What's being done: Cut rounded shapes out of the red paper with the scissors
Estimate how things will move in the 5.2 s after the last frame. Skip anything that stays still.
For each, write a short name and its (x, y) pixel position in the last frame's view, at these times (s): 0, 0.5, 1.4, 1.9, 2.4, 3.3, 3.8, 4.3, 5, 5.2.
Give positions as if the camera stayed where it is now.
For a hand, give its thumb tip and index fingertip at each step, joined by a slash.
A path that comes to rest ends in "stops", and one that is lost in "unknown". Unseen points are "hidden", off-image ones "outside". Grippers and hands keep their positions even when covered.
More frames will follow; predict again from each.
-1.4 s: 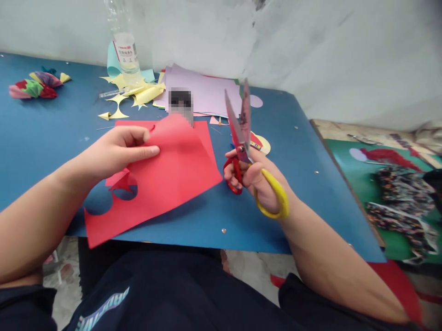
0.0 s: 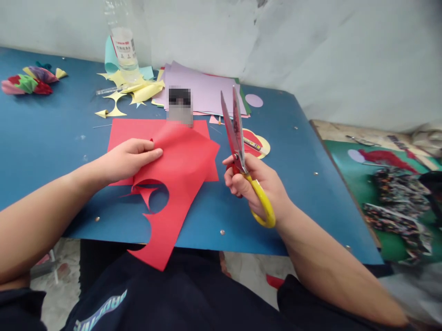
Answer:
red paper sheet with round cutouts: (176, 175) (173, 166) (170, 126) (169, 123) (170, 115) (170, 97) (167, 99) (163, 119) (158, 121) (154, 119)
scissors with yellow and red handles: (242, 167) (238, 171) (234, 180) (232, 180) (229, 180) (219, 186) (221, 184) (215, 190) stops
left hand: (168, 155)/(153, 165) (165, 162)/(149, 163) (152, 137)/(138, 150) (155, 141)/(141, 154) unknown
right hand: (228, 176)/(223, 166) (221, 182)/(221, 171) (213, 195)/(217, 176) (212, 196)/(216, 177) (211, 197)/(215, 176) (203, 204)/(207, 183) (205, 202)/(210, 180) (202, 208)/(207, 191) stops

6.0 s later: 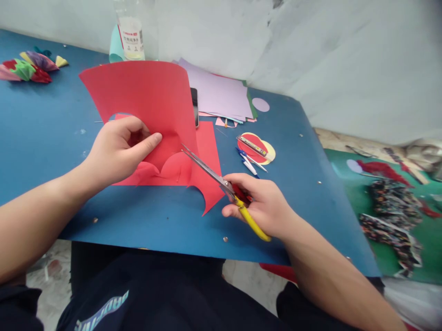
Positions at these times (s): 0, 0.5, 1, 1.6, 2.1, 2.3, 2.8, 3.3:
red paper sheet with round cutouts: (152, 110) (154, 110) (147, 108) (135, 104) (141, 114) (156, 122) (162, 128) (162, 125)
scissors with yellow and red handles: (229, 190) (232, 189) (235, 195) (234, 197) (235, 196) (235, 198) (233, 194) (232, 195)
right hand: (215, 211)/(220, 187) (222, 212)/(220, 187) (243, 213)/(218, 202) (239, 215)/(218, 209) (240, 214)/(215, 204) (236, 219)/(216, 203) (232, 210)/(217, 198) (232, 214)/(213, 201)

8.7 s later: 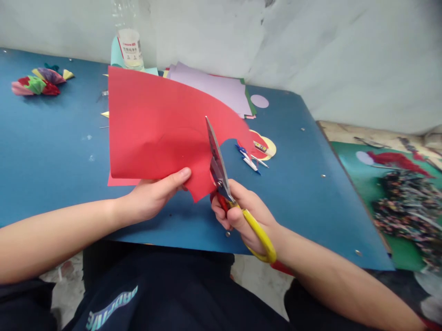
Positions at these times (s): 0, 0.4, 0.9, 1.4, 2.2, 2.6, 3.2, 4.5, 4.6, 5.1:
red paper sheet with round cutouts: (169, 129) (166, 129) (158, 126) (161, 133) (160, 130) (162, 134) (164, 135) (171, 136) (171, 136) (172, 127)
left hand: (188, 166)/(197, 169) (187, 167)/(196, 173) (191, 165)/(202, 169) (193, 165)/(196, 174) (193, 166)/(194, 169) (193, 166)/(198, 162) (194, 166)/(189, 169) (192, 164)/(196, 143) (192, 165)/(196, 148) (184, 161)/(191, 140)
right hand: (225, 211)/(218, 207) (225, 211)/(215, 204) (223, 210)/(214, 201) (223, 209)/(211, 199) (220, 208)/(212, 199) (221, 207)/(213, 198) stops

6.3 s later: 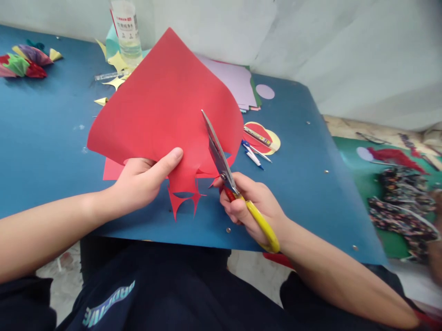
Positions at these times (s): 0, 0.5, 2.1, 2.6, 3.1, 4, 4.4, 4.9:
red paper sheet with round cutouts: (168, 112) (167, 114) hidden hidden (183, 113) (189, 99) stops
right hand: (225, 200)/(213, 189) (225, 200)/(216, 191) (229, 201)/(216, 189) (224, 200)/(219, 192) stops

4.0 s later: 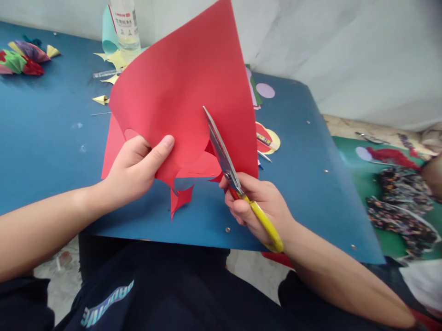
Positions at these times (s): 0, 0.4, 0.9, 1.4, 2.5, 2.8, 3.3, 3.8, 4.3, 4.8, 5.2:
red paper sheet with round cutouts: (188, 97) (189, 97) (190, 98) (191, 99) (197, 96) (198, 100) (203, 96) (214, 91) (217, 88) (214, 87) (208, 83)
left hand: (176, 135)/(187, 147) (175, 140)/(186, 150) (180, 144)/(184, 159) (180, 142)/(163, 170) (176, 132)/(183, 145) (180, 140)/(182, 154) (177, 144)/(181, 155) (176, 142)/(180, 153) (174, 138)/(180, 155) (172, 134)/(170, 155) (171, 130)/(169, 153)
right hand: (228, 202)/(221, 192) (228, 201)/(218, 190) (229, 203)/(219, 191) (228, 204)/(220, 192) (229, 204)/(222, 193) (232, 207)/(218, 191) (232, 206)/(221, 192) (236, 210)/(224, 195) (239, 213)/(225, 197) (238, 215)/(225, 197) (241, 216)/(226, 197)

